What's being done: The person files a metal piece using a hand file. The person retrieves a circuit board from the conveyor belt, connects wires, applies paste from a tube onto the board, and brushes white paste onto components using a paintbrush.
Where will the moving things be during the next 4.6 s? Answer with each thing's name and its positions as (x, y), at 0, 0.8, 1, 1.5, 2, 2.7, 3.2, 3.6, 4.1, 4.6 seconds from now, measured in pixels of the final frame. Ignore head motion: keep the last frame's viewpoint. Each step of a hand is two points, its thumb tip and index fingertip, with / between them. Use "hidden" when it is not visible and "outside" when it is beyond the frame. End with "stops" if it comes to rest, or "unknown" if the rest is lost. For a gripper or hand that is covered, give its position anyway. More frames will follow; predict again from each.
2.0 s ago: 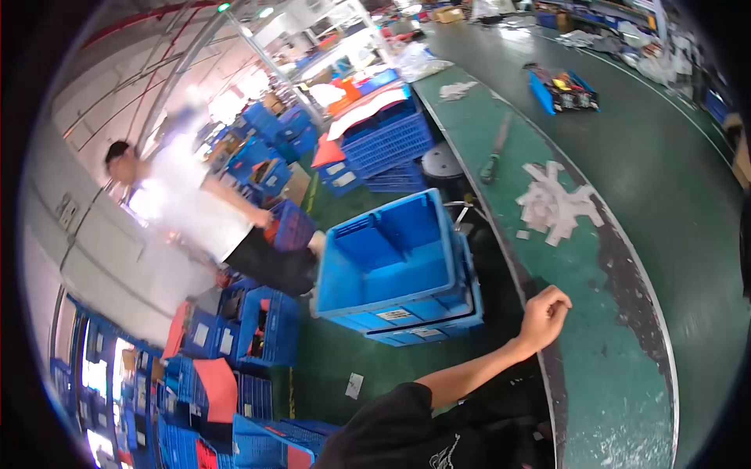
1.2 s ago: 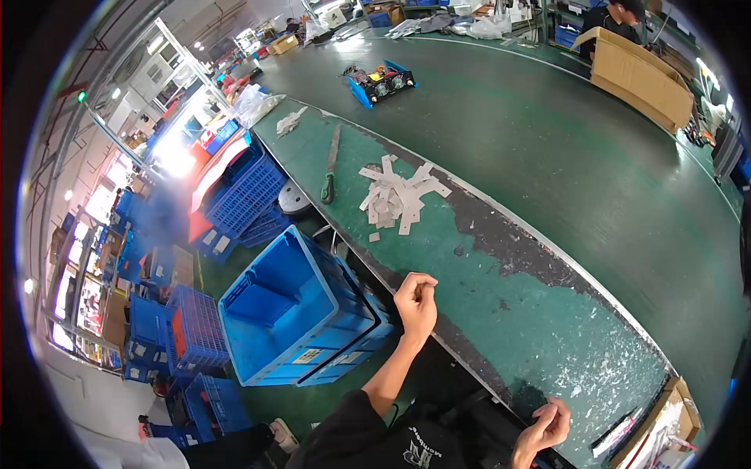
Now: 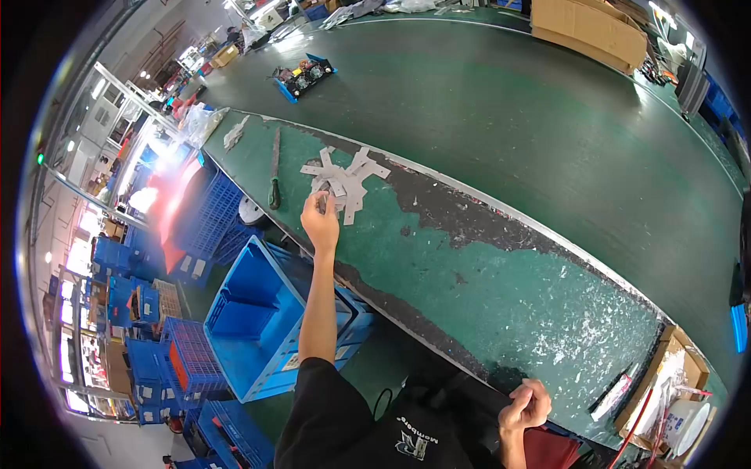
flat metal file with green and black handle: (276, 163) (276, 163) (276, 163) (276, 163) (276, 163) (309, 127) (443, 335) (451, 365) (486, 388) (525, 388)
left hand: (331, 197)/(325, 194) (330, 198)/(327, 193) (324, 198)/(321, 192) (322, 197)/(318, 194) (287, 184)/(273, 181) (287, 163)/(283, 160) (386, 336)/(372, 305) (313, 363)/(323, 325) (415, 468)/(442, 444) (458, 454)/(469, 439)
right hand: (528, 385)/(525, 380) (527, 384)/(524, 380) (524, 384)/(521, 380) (525, 381)/(523, 377) (515, 377)/(518, 372) (525, 383)/(530, 376) (517, 371)/(550, 331) (457, 401)/(483, 373) (569, 416)/(589, 403) (607, 406)/(623, 405)

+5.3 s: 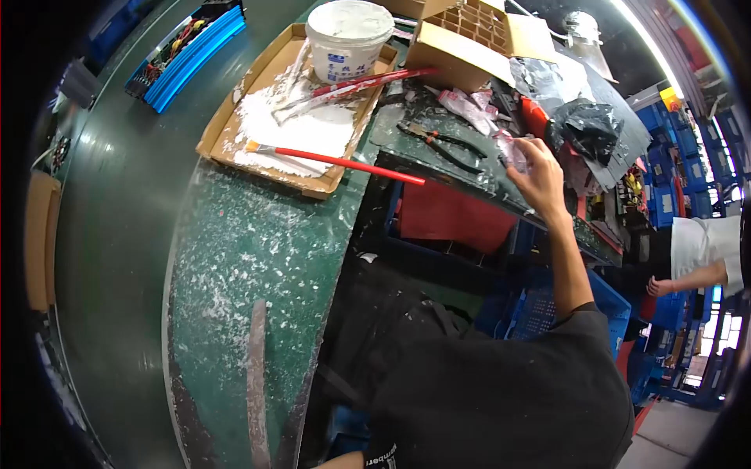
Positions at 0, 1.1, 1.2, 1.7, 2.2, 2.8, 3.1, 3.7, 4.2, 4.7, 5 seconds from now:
flat metal file with green and black handle: (257, 416) (307, 409) (287, 376) (266, 333) (236, 297) (264, 376) (217, 342) (249, 346) (226, 330) (203, 316) (265, 363)
left hand: outside outside outside outside/(354, 439) (335, 448)/(332, 396) outside outside/(265, 460) outside/(329, 450) outside/(299, 432) outside/(273, 426) outside
right hand: (512, 166)/(516, 140) (291, 423)/(302, 397) (266, 381)/(282, 358) (250, 346)/(267, 319) (232, 300)/(252, 281) (243, 372)/(249, 365) (209, 329)/(229, 322) (236, 327)/(257, 320) (228, 306)/(246, 298) (214, 295)/(232, 286) (243, 343)/(269, 338)

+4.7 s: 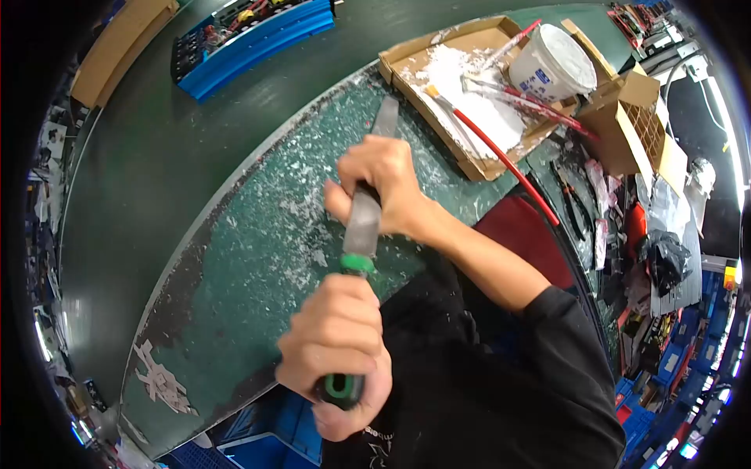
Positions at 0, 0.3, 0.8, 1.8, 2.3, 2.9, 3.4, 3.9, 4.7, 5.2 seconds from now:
flat metal file with green and black handle: (365, 215) (377, 298) (398, 307) (304, 378) (270, 407) (284, 364) (293, 337) (295, 344) (318, 350) (312, 349)
left hand: (342, 430)/(367, 372) outside/(374, 450) outside/(379, 448) outside outside outside outside outside outside outside
right hand: (335, 195)/(366, 200) (343, 262)/(381, 273) (366, 259)/(400, 277) (311, 408)/(311, 353) (257, 426)/(278, 392) (283, 344)/(306, 319) (295, 313)/(315, 290) (294, 309)/(322, 297) (317, 313)/(333, 301) (316, 310)/(324, 298)

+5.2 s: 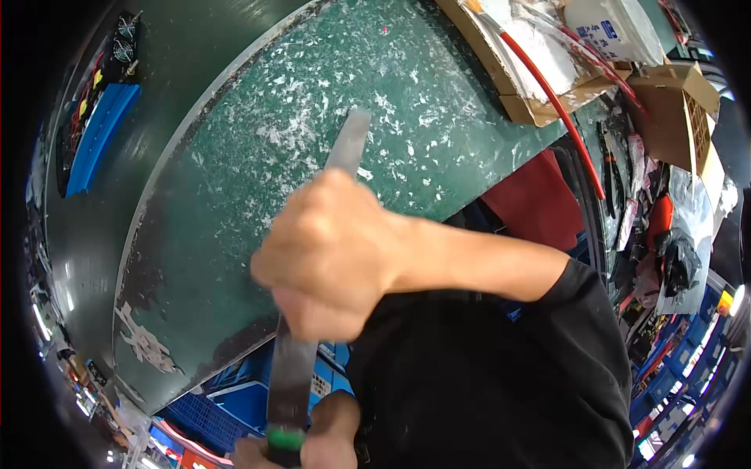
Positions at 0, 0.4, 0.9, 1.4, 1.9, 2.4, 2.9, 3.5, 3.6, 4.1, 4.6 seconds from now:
flat metal file with green and black handle: (296, 346) (310, 343) (296, 310) (240, 385) (235, 375) (250, 375) (247, 426) (261, 426) (261, 424) (254, 429) (238, 424)
left hand: outside outside outside outside outside outside outside outside outside outside outside/(242, 464)
right hand: (299, 291)/(310, 274) (306, 287)/(326, 266) (296, 259)/(315, 242) (230, 370)/(242, 351) (232, 348)/(241, 336) (254, 336)/(262, 323) (259, 400)/(259, 390) (257, 409)/(265, 393) (256, 401)/(265, 386) (254, 424)/(259, 406) (239, 416)/(243, 401)

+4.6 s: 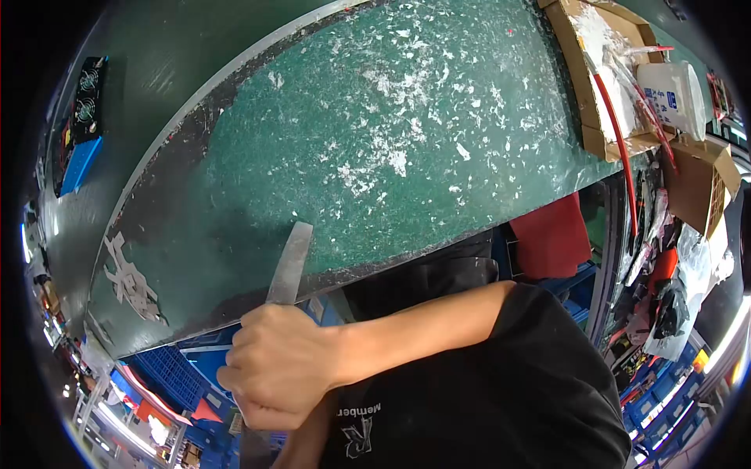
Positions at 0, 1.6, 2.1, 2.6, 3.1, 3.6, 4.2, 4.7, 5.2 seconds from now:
flat metal file with green and black handle: (261, 405) (235, 373) (312, 344) (389, 301) (409, 305) (398, 351) (405, 340) (405, 338) (389, 339)
left hand: outside/(267, 457) outside outside outside outside outside outside outside outside
right hand: (257, 393)/(268, 376) (228, 359)/(246, 343) (318, 278)/(344, 256) (371, 236)/(395, 212) (386, 318)/(406, 284) (375, 410)/(393, 377) (375, 395)/(394, 361) (384, 374)/(394, 319) (355, 365)/(388, 306)

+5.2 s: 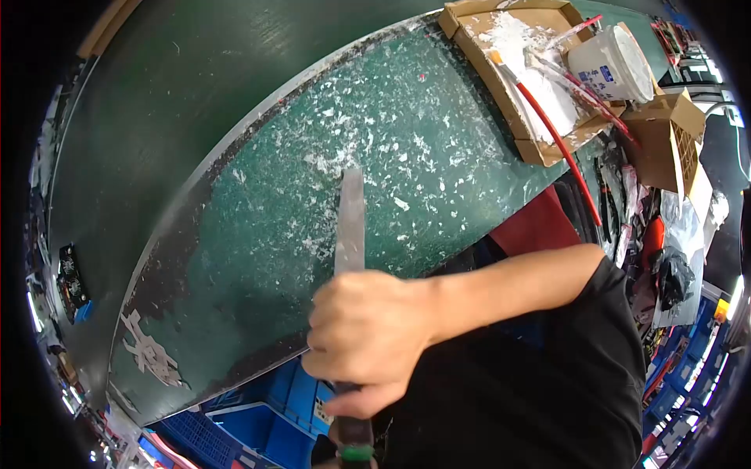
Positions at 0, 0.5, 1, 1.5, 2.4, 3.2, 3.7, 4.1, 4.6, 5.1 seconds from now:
flat metal file with green and black handle: (350, 369) (335, 339) (316, 314) (367, 341) (337, 281) (350, 378) (319, 357) (332, 351) (335, 357) (289, 396)
left hand: outside outside outside outside outside/(350, 465) outside outside outside outside outside
right hand: (327, 392)/(346, 344) (322, 341)/(347, 308) (302, 306)/(321, 287) (337, 329)/(357, 299) (316, 261)/(351, 228) (335, 392)/(351, 352) (309, 358)/(331, 326) (319, 359)/(336, 326) (308, 370)/(329, 344) (268, 400)/(289, 379)

